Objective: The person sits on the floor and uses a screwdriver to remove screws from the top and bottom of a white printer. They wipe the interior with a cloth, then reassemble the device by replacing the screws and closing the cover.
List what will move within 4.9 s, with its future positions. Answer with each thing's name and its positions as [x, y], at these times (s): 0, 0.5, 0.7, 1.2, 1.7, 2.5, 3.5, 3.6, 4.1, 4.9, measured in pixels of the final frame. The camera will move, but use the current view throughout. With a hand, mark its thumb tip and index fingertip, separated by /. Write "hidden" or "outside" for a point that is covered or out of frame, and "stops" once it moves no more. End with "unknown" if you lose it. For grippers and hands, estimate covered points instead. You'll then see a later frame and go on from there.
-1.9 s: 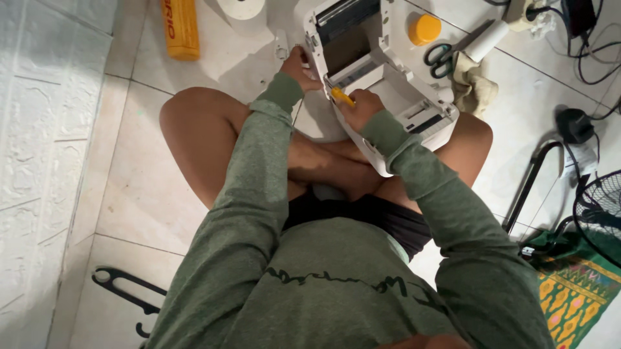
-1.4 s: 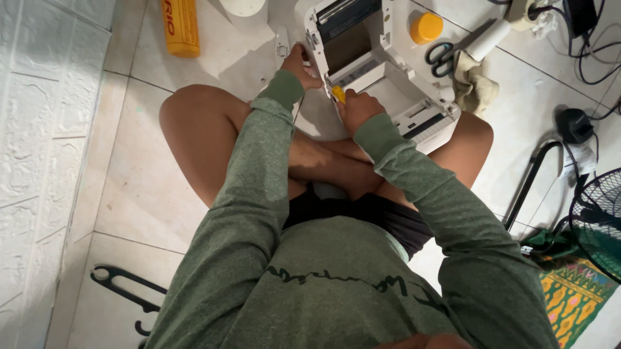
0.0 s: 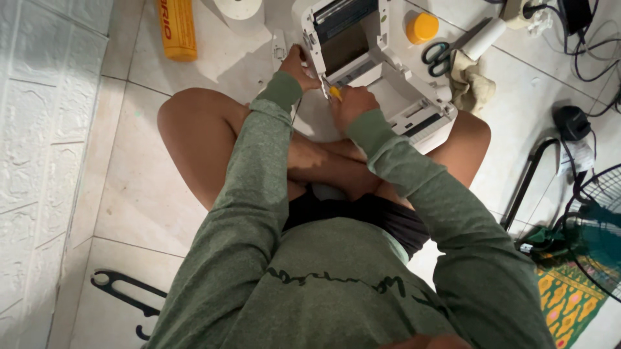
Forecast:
right hand: [332, 98]/[341, 101] [340, 98]/[341, 93] [334, 98]/[344, 97] [336, 97]/[343, 94] [339, 95]/[344, 85] [342, 100]/[349, 102] [344, 103]/[352, 106] [344, 102]/[349, 102] [342, 100]/[348, 101] [339, 100]/[351, 99]

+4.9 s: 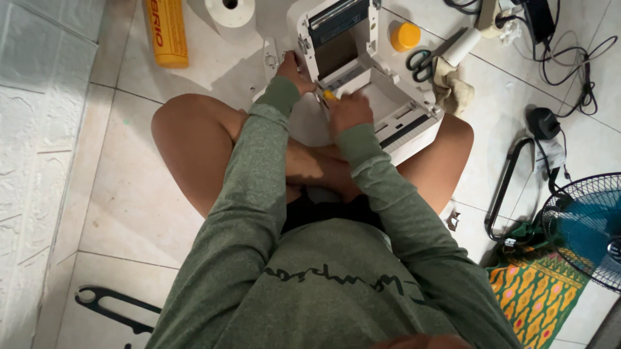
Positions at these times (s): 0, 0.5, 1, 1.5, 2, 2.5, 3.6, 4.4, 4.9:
white label printer: [363, 80] [363, 78] [363, 79] [362, 81] [361, 78] [357, 80] [349, 65] [361, 26] [352, 27]
large yellow-handled screwdriver: [329, 95] [327, 94] [326, 97] hidden hidden hidden [432, 114] [402, 72] [398, 78]
left hand: [315, 85]/[297, 59] [314, 85]/[294, 58] [314, 86]/[295, 59] [317, 85]/[295, 56] [317, 85]/[296, 57] [314, 74]/[294, 55] [302, 40]/[277, 3] [305, 17]/outside [305, 35]/[315, 7]
right hand: [330, 106]/[342, 105] [328, 106]/[336, 95] [328, 103]/[334, 94] [319, 96]/[327, 93] [321, 95]/[326, 94] [406, 108]/[409, 103] [389, 125]/[423, 113] [366, 88]/[397, 79] [371, 93]/[391, 79]

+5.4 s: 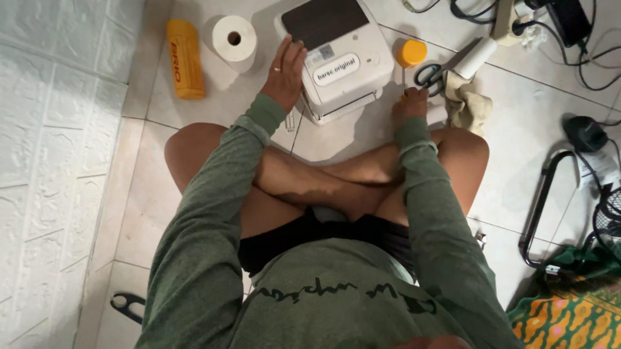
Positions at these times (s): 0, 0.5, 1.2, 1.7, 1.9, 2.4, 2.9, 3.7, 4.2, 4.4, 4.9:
white label printer: [335, 56] [332, 63] [332, 62] [331, 65] [331, 63] [333, 59] [336, 54] [341, 54] [356, 40] [356, 43] [343, 94]
large yellow-handled screwdriver: [405, 93] hidden hidden hidden hidden hidden hidden [375, 118] [375, 118] [375, 118] hidden
left hand: [295, 71]/[304, 49] [299, 78]/[305, 61] [299, 92]/[298, 61] [299, 93]/[299, 65] [299, 94]/[301, 66] [320, 128]/[318, 72] [329, 96]/[292, 42] [310, 41]/[298, 7] [330, 72]/[299, 18] [332, 72]/[301, 20] [297, 64]/[285, 46]
right hand: [401, 101]/[406, 93] [396, 75]/[390, 61] [383, 84]/[385, 64] [382, 86]/[383, 69] [383, 87]/[382, 70] [392, 81]/[378, 77] [384, 93]/[377, 84] [345, 119]/[378, 63] [378, 70]/[400, 40] [385, 63]/[406, 35] [362, 53]/[378, 50]

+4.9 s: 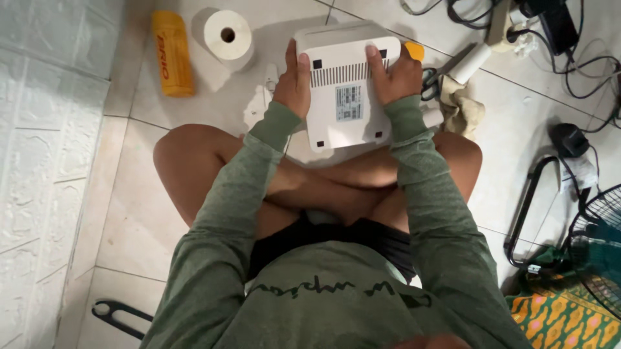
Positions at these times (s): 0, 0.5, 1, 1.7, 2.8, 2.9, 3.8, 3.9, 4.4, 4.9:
white label printer: [348, 89] [347, 83] [338, 96] [338, 92] [346, 102] [346, 104] [322, 83] [323, 85] [328, 89] [336, 88]
large yellow-handled screwdriver: hidden hidden hidden [389, 95] [403, 101] [402, 103] [344, 123] [343, 135] [322, 132] [322, 125]
left hand: [302, 57]/[289, 38] [301, 55]/[288, 46] [293, 72]/[287, 69] [292, 66]/[293, 59] [295, 64]/[306, 65] [300, 65]/[304, 64] [280, 69]/[264, 45] [281, 71]/[265, 47] [288, 77]/[272, 53] [303, 75]/[283, 50]
right hand: [369, 47]/[384, 45] [359, 38]/[377, 43] [358, 60]/[372, 70] [388, 105]/[396, 107] [404, 110]/[394, 103] [404, 111]/[394, 105] [349, 130]/[352, 111] [346, 140]/[344, 125] [324, 135]/[323, 125] [327, 135]/[327, 126]

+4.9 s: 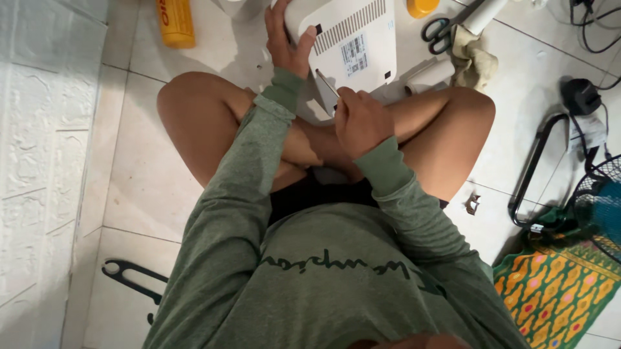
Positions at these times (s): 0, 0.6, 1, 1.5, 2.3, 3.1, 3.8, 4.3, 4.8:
white label printer: [348, 47] [349, 49] [347, 48] [345, 42] [334, 33] [335, 35] [345, 38] [346, 41] [351, 42]
large yellow-handled screwdriver: [335, 92] [322, 84] [324, 84] [321, 78] hidden [410, 56] stops
beige cloth: [475, 60] [475, 60] [475, 60] [475, 60] [475, 60] [475, 60] [475, 60] [468, 63] [540, 75]
left hand: [312, 31]/outside [323, 36]/[293, 0] [320, 33]/outside [315, 34]/[292, 0] [281, 19]/outside [285, 15]/outside [293, 22]/outside [297, 23]/outside [303, 23]/outside
right hand: [339, 103]/[339, 93] [334, 106]/[335, 91] [340, 116]/[342, 99] [332, 93]/[334, 98] [433, 41]/[439, 43] [450, 76]/[468, 66] [427, 57]/[443, 40] [456, 78]/[481, 70] [569, 58]/[582, 53]

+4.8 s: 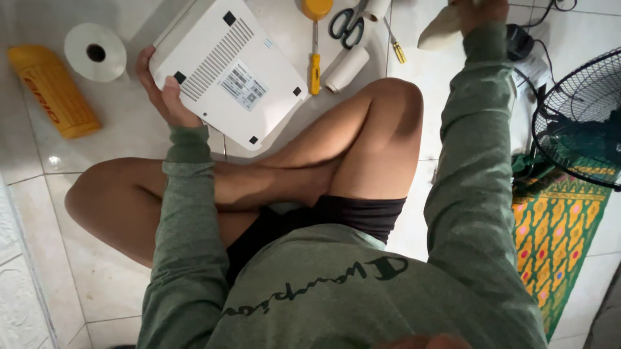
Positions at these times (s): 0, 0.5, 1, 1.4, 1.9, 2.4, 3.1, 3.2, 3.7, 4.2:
white label printer: [233, 76] [230, 69] [229, 70] [225, 74] [236, 71] [252, 71] [264, 83] [266, 82] stops
small yellow screwdriver: [396, 47] [356, 67] [296, 97] [224, 133] [234, 132] [262, 135] [263, 135] [261, 134] [264, 130] [260, 124]
beige cloth: [446, 26] [414, 26] stops
left hand: [171, 80]/[153, 47] [171, 77]/[149, 47] [177, 72]/[147, 52] [182, 70]/[146, 51] [201, 72]/[157, 52] [231, 93]/[165, 69] [255, 116]/[180, 60] [256, 114]/[181, 60] [256, 113]/[185, 61] [248, 111]/[185, 59]
right hand: [465, 2]/outside [392, 51]/[402, 42] [335, 97]/[327, 84] [228, 137]/[223, 126] [237, 136]/[235, 127] [261, 137]/[258, 129] [265, 142]/[265, 133] [265, 141]/[265, 131] [268, 137]/[268, 130] [268, 132]/[269, 127]

